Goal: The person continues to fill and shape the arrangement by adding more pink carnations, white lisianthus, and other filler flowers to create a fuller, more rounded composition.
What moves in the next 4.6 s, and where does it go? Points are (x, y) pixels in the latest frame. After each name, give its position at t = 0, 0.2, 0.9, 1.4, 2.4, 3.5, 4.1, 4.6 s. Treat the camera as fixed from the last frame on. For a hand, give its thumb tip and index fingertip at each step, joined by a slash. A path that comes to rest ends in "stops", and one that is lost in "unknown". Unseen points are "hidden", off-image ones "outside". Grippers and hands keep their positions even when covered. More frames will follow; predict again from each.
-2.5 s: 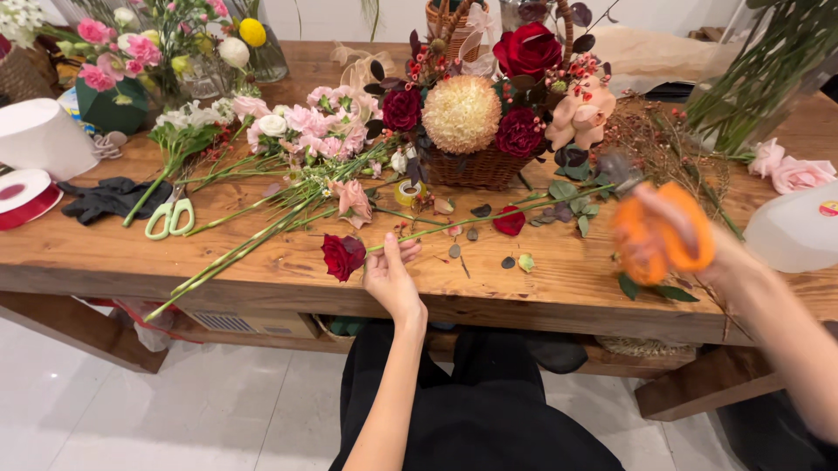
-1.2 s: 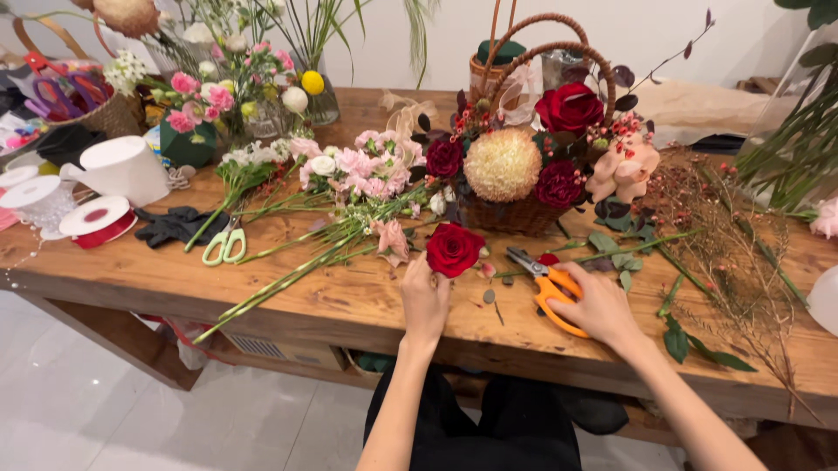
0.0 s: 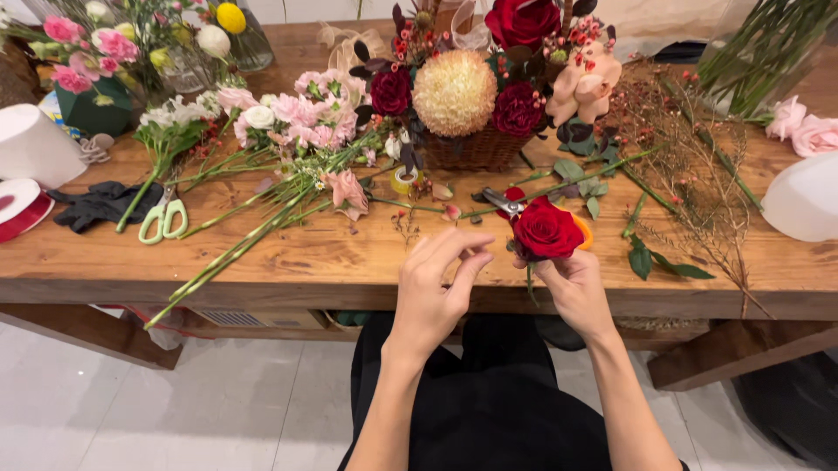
red rose: (546, 230) (546, 243) (542, 248) (534, 243) (571, 246) (535, 288) (560, 286) (563, 289)
red rose petal: hidden hidden hidden (505, 265) (407, 206) (394, 216) stops
left hand: (491, 251)/(498, 244) (513, 264)/(517, 256) (521, 278)/(513, 281) (513, 281)/(507, 289) (430, 222)/(409, 182) (521, 268)/(517, 263) (512, 273)/(509, 272) (513, 275)/(506, 282)
right hand: (529, 254)/(517, 251) (535, 268)/(522, 261) (541, 269)/(524, 269) (534, 267)/(516, 259) (542, 261)/(539, 259) (527, 284)/(522, 277) (546, 289)/(548, 287) (541, 288)/(548, 290)

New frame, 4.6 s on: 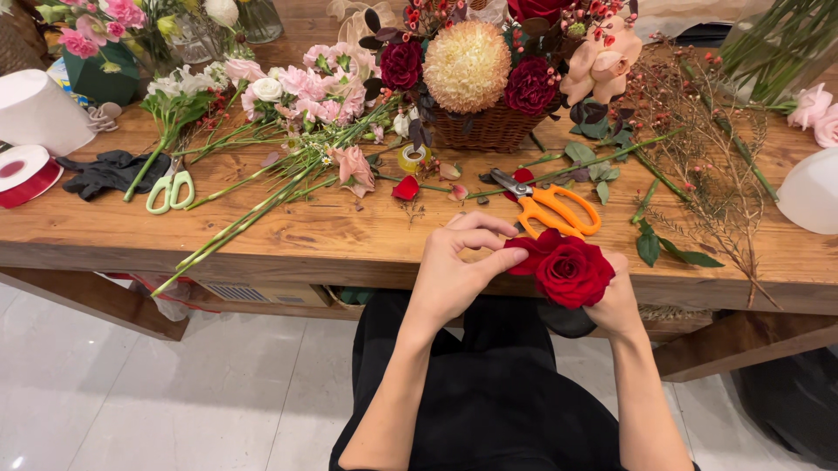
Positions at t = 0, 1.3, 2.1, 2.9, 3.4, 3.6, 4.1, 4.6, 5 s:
red rose: (572, 271) (565, 265) (583, 225) (559, 197) (404, 100) (426, 87) (414, 72) (387, 60) (347, 28)
red rose petal: (520, 255) (421, 209) stops
left hand: (523, 254)/(514, 261) (560, 265)/(562, 248) (577, 280)/(580, 265) (514, 221)/(514, 196) (405, 143)/(409, 134) (412, 111)/(418, 112) (411, 105)/(419, 109) (408, 94)/(410, 87) (394, 46)/(390, 38)
right hand: (549, 270)/(557, 272) (550, 265)/(551, 264) (579, 238)/(581, 232) (530, 195)/(545, 174) (494, 189)/(492, 155) (522, 194)/(518, 170) (518, 208)/(507, 201) stops

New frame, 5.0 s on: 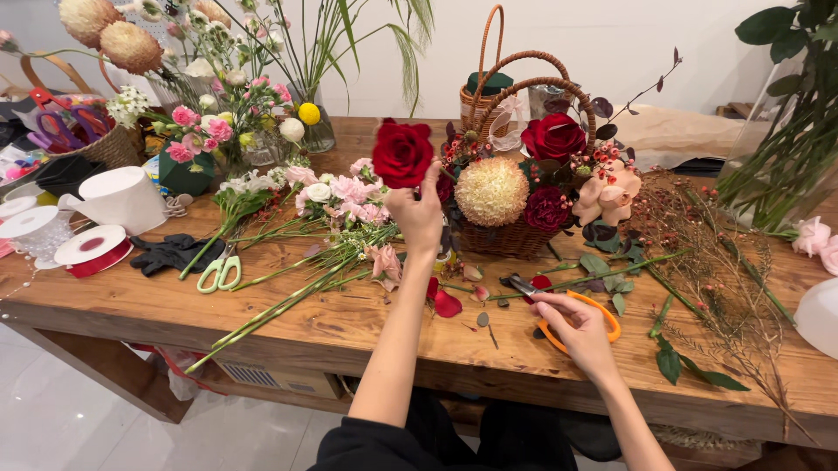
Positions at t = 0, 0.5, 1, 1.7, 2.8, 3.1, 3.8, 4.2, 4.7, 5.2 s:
red rose: (402, 154) (442, 162) (450, 160) (441, 155) (447, 170) (449, 174) (444, 175) (446, 170) (448, 171) (437, 161)
left hand: (437, 168)/(435, 162) (436, 186)/(442, 176) (441, 178)/(448, 181) (445, 163)/(441, 168) (447, 196)/(448, 200) (444, 200)/(446, 203) (444, 204)/(448, 205) (446, 202)/(449, 201) (446, 201)/(449, 201) (442, 165)/(436, 160)

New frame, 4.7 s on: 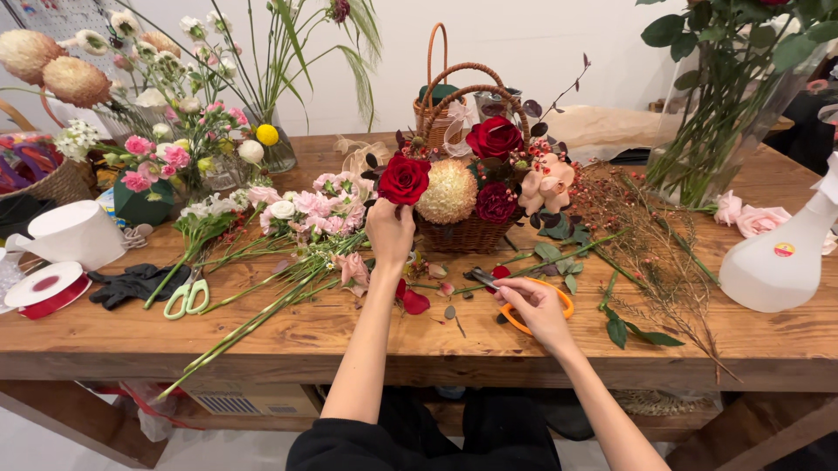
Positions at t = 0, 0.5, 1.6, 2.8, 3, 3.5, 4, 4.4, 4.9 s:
red rose: (403, 179) (391, 170) (401, 160) (399, 158) (403, 153) (403, 166) (417, 168) (414, 161) (410, 159)
left hand: (405, 207)/(407, 207) (396, 173)/(389, 169) (396, 178)/(398, 173) (400, 167)/(397, 175) (392, 174)/(398, 175) (404, 167)/(399, 176) (412, 168)/(403, 184) (396, 176)/(400, 184) (405, 162)/(397, 180)
right hand: (503, 289)/(494, 278) (501, 292)/(493, 282) (434, 101)/(442, 105) (430, 110)/(450, 119) stops

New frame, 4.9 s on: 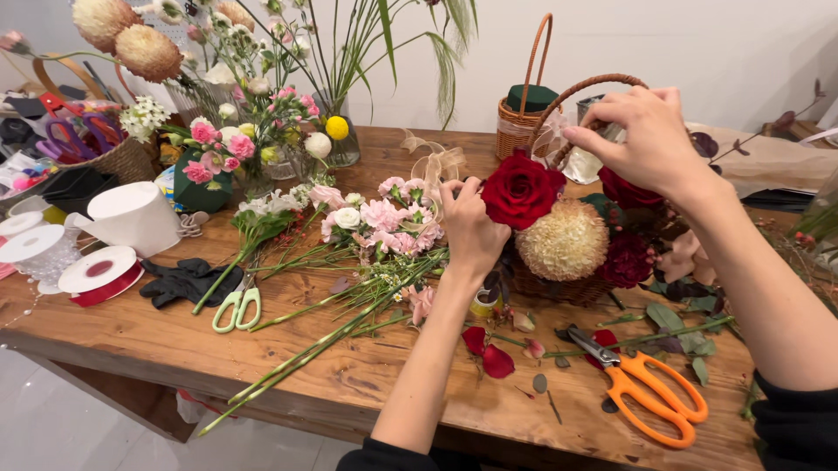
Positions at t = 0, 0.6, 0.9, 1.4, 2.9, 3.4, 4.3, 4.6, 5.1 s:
red rose: (521, 191) (525, 198) (513, 190) (523, 195) (516, 214) (518, 211) (516, 221) stops
left hand: (513, 194)/(499, 216) (513, 196)/(502, 213) (504, 198)/(495, 215) (515, 196)/(502, 217) (513, 206)/(507, 213) (521, 212)/(507, 210) (523, 214)/(508, 214) (479, 231)/(480, 204) (458, 336)/(459, 322)
right hand: (564, 136)/(588, 147) (564, 137)/(584, 146) (563, 136)/(583, 145) (563, 137)/(585, 146) (560, 134)/(579, 144) (559, 133)/(579, 144) (560, 132)/(579, 144) (561, 134)/(579, 139) (624, 330)/(619, 321)

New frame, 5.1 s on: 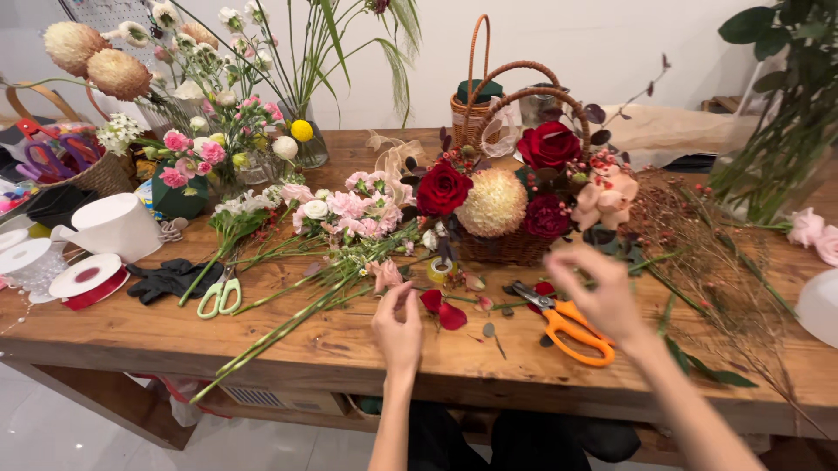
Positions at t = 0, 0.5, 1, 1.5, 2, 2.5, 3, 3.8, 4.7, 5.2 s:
orange-handled shears: (563, 321) (557, 315) (561, 318) (561, 321) (560, 318) (562, 323) (564, 324) (562, 323) (546, 311) (547, 310)
peach-pink flower with stem: (385, 275) (385, 275) (385, 275) (385, 275) (385, 275) (385, 275) (385, 275) (385, 275) (388, 278) (365, 134)
left hand: (415, 294)/(415, 283) (424, 291)/(424, 282) (414, 288)/(412, 276) (425, 200)/(426, 183) (454, 187)/(431, 167) (454, 187)/(441, 180) (449, 185)/(441, 186) (443, 190)/(439, 176) (356, 304)/(357, 294) (373, 175)/(370, 165)
right hand: (545, 270)/(540, 263) (559, 328)/(559, 308) (560, 335)/(557, 302) (560, 333)/(558, 308) (561, 332)/(557, 307) (564, 334)/(559, 310) (564, 339)/(559, 312) (562, 337)/(557, 311) (553, 331)/(537, 289) (553, 329)/(537, 288)

